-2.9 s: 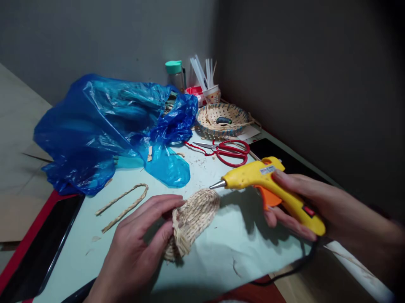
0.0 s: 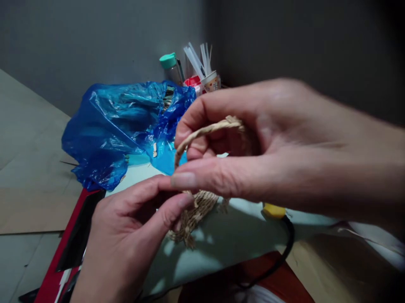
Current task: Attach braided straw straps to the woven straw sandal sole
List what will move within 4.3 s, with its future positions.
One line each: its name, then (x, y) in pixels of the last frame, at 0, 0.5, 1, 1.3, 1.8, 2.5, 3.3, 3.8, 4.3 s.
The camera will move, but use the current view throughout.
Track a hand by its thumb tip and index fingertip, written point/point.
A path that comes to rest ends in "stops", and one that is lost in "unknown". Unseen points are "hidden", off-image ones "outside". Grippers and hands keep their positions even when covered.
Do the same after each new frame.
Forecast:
braided straw strap: hidden (196, 136) (186, 136) (194, 147) (185, 151) (181, 162) (179, 165) (176, 169) (171, 166)
left hand: (188, 193)/(193, 195) (194, 188)/(195, 201) (184, 184)/(187, 189) (178, 192)/(180, 190) (182, 194)/(187, 192) (186, 192)/(188, 193) (186, 190)/(186, 193) (178, 194)/(182, 189) (185, 200)/(178, 179)
right hand: (189, 155)/(186, 159) (189, 185)/(190, 185) (189, 177)/(194, 181) (198, 183)/(197, 180) (190, 184)/(189, 188) (188, 184)/(192, 184) (192, 184)/(199, 185) (198, 186)/(196, 187) (189, 188)/(192, 189)

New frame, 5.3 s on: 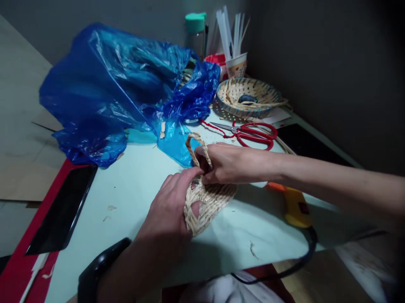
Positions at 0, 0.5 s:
left hand: (196, 198)/(201, 173) (198, 198)/(208, 180)
right hand: (208, 178)/(205, 176) (224, 154)/(213, 147)

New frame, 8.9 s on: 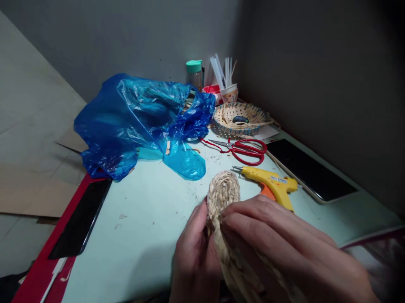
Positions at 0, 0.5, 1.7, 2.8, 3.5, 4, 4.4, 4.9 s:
woven straw sandal sole: (223, 213) (228, 218) (221, 218) (221, 220) (221, 219) (212, 221) (208, 224) (217, 224)
braided straw strap: (252, 274) (240, 282) (251, 227) (229, 214) (225, 213) (217, 217) (215, 219) (237, 225)
right hand: (244, 234)/(226, 233) (237, 257)/(226, 247) (278, 226)/(270, 225) (249, 218)/(244, 215) (243, 213)/(236, 210) (231, 214)/(232, 225) (237, 224)/(232, 221) (285, 231)/(273, 215)

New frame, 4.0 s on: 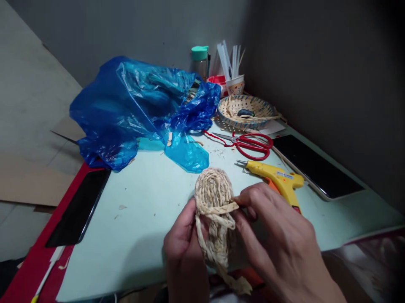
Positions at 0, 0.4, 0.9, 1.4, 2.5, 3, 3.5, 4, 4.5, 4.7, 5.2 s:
woven straw sandal sole: (216, 215) (212, 217) (221, 218) (242, 288) (273, 279) (283, 281) (279, 289) outside outside outside (261, 292)
braided straw strap: (221, 210) (220, 213) (243, 219) (285, 258) (249, 206) (235, 210) (283, 201) (267, 213) (259, 220) (251, 208) (241, 195)
left hand: (211, 207)/(207, 191) (208, 208)/(204, 189) (215, 210)/(211, 193) (252, 243)/(233, 213) (259, 241)/(243, 209) (256, 235)/(254, 243) (275, 271)/(267, 231) (274, 292)/(269, 262) (247, 269)/(248, 281) (245, 260)/(250, 269) (241, 249)/(244, 272)
right hand: (237, 208)/(238, 219) (244, 218)/(239, 214) (296, 226)/(287, 210) (258, 248)/(240, 238) (256, 230)/(245, 231) (258, 250)/(265, 244) (265, 249)/(264, 253) (258, 281)/(263, 282) (249, 287)/(251, 267) (260, 285)/(248, 253) (256, 256)/(248, 245)

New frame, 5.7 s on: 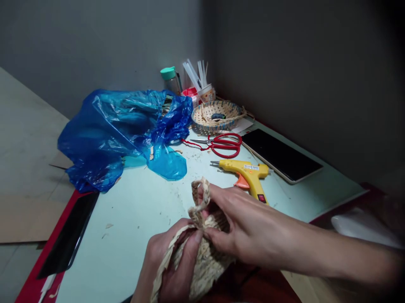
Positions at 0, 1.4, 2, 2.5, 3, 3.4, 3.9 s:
woven straw sandal sole: (210, 255) (198, 229) (194, 230) (187, 239) (162, 233) (171, 232) (195, 223)
braided straw strap: (201, 199) (176, 176) (145, 197) (135, 197) (75, 200) (54, 218) (99, 202)
left hand: (201, 225)/(204, 247) (190, 205)/(192, 211) (178, 211)/(181, 220) (172, 212)/(176, 215) (139, 214)/(146, 218) (146, 214)/(153, 214) (173, 225)/(172, 208)
right hand: (211, 226)/(208, 217) (195, 206)/(176, 180) (189, 190)/(178, 185) (181, 196)/(172, 173) (194, 207)/(213, 232) (196, 204)/(187, 200) (203, 189)/(210, 207)

